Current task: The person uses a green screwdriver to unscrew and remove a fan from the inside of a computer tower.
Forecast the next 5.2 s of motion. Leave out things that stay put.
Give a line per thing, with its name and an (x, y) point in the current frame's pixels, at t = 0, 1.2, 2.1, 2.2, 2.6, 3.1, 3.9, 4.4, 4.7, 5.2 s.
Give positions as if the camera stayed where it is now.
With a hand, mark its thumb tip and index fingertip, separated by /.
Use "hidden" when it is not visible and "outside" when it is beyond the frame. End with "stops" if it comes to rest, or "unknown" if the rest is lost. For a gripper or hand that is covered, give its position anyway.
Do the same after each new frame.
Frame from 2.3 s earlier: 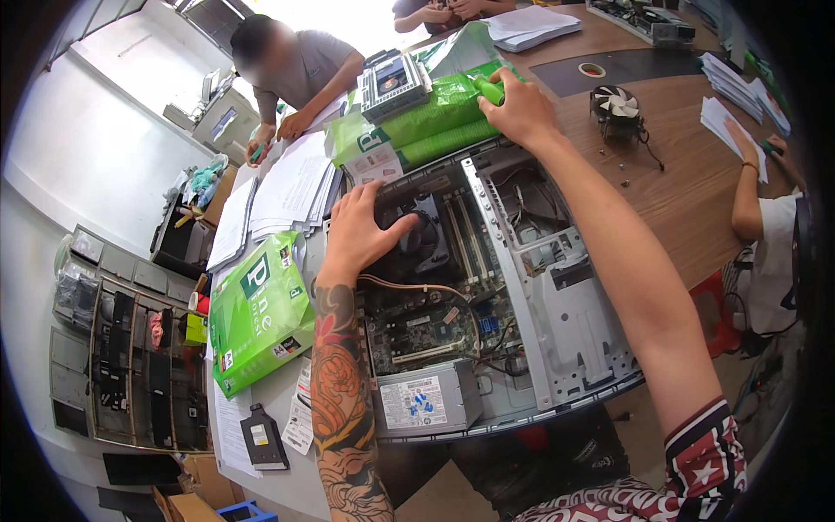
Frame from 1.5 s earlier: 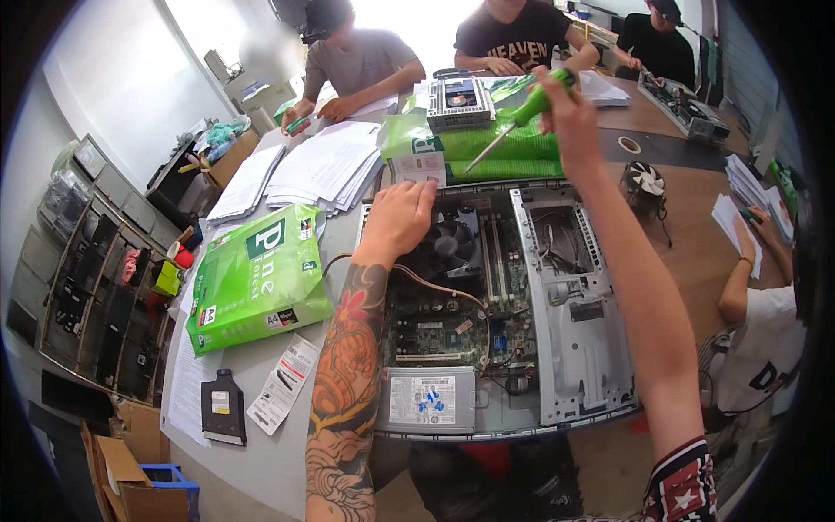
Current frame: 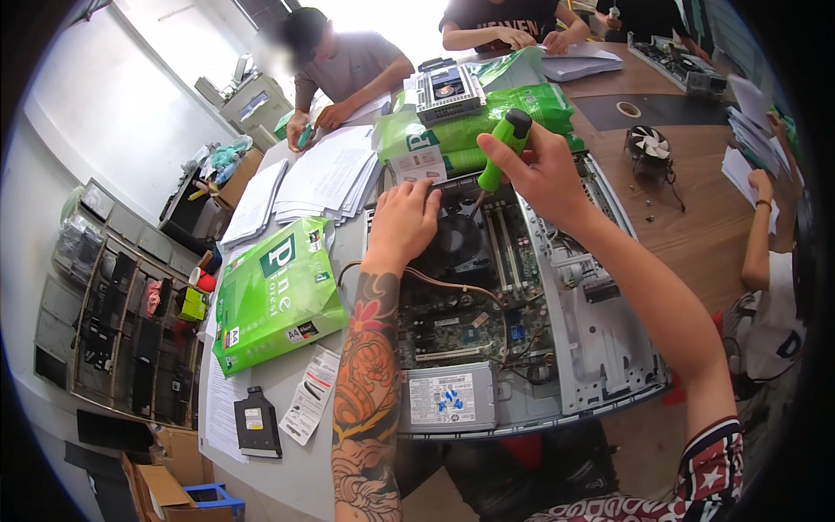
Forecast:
green screwdriver: (500, 157) (490, 164) (498, 151) (498, 152) (485, 166) (480, 169) (481, 170) (471, 179) (472, 183) (475, 177)
right hand: (482, 143)/(495, 152) (469, 165)/(491, 160) (476, 143)/(492, 150) (477, 143)/(493, 150) (465, 162)/(485, 164) (458, 171)/(480, 168) (458, 178)/(479, 167) (452, 188)/(473, 176) stops

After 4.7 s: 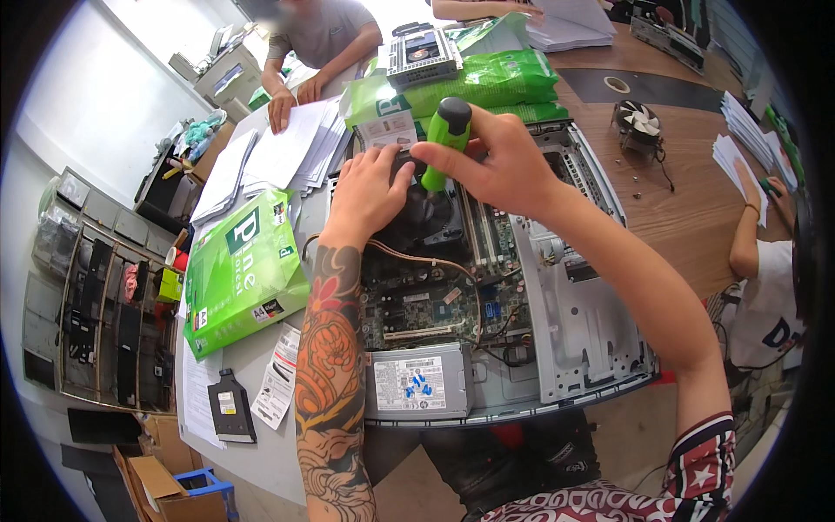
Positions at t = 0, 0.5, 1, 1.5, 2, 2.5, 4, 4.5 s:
green screwdriver: (444, 146) (447, 138) (451, 135) (448, 134) (434, 163) (481, 95) (456, 135) (487, 101)
right hand: (418, 154)/(442, 142) (417, 156)/(443, 135) (421, 155)/(447, 134) (423, 145)/(447, 134) (410, 189)/(440, 156) (470, 67)/(478, 74) (431, 153)/(459, 141) (467, 79)/(477, 96)

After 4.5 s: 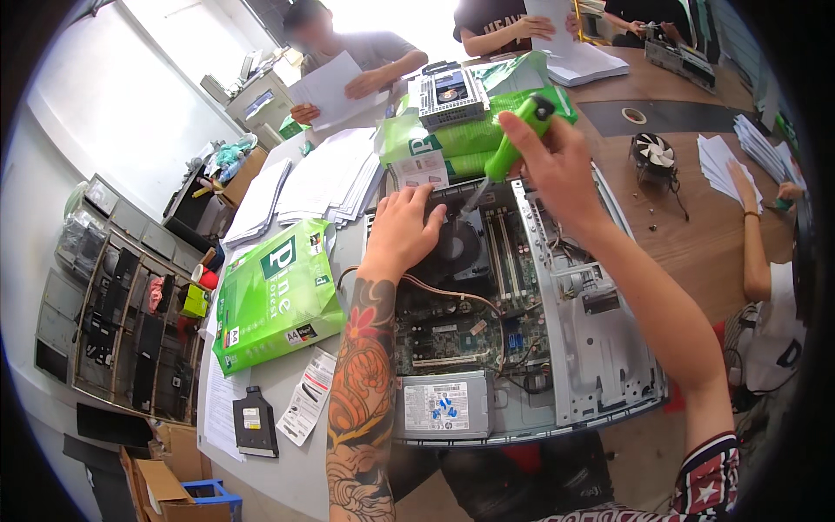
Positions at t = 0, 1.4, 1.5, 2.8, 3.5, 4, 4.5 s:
green screwdriver: (510, 147) (488, 172) (488, 172) (485, 173) (476, 181) (496, 154) (487, 171)
right hand: (492, 129)/(502, 142) (471, 173)/(483, 171) (470, 173)/(483, 171) (463, 174)/(485, 172) (454, 190)/(478, 181) (485, 132)/(491, 142) (465, 172)/(486, 169)

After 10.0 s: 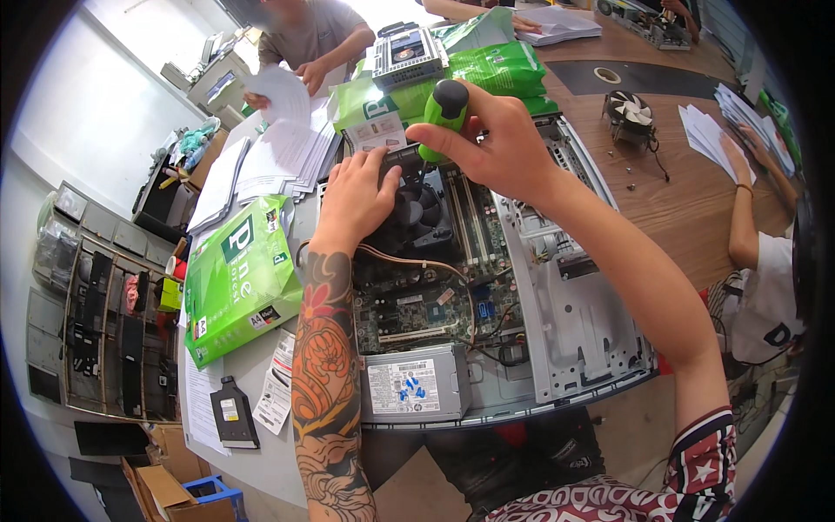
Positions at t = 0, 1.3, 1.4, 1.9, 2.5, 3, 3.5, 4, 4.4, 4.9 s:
green screwdriver: (441, 124) (445, 120) (446, 121) (452, 105) (446, 120) (446, 120) (451, 105) (445, 120) (444, 118) (455, 107)
right hand: (410, 140)/(436, 120) (414, 126)/(439, 115) (415, 129)/(440, 118) (432, 82)/(441, 91) (416, 126)/(441, 117) (416, 125)/(441, 116) (428, 85)/(442, 98) (416, 129)/(437, 116) (412, 131)/(439, 119) (432, 97)/(447, 94)

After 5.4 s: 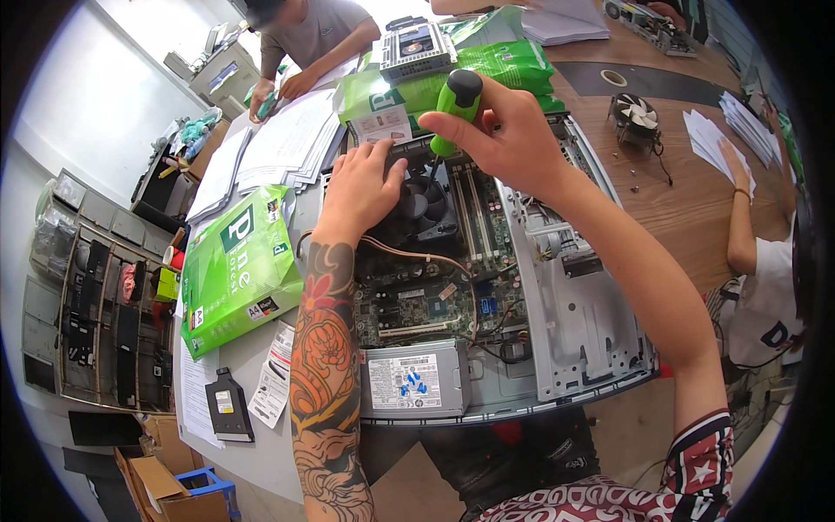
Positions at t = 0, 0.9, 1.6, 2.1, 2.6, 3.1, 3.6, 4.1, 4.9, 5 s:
right hand: (423, 125)/(450, 116) (432, 110)/(441, 111) (426, 116)/(445, 118) (428, 107)/(446, 114) (433, 102)/(447, 107) (426, 110)/(445, 115) (419, 124)/(437, 122) (423, 109)/(434, 114) (429, 131)/(450, 126) (426, 136)/(448, 128)

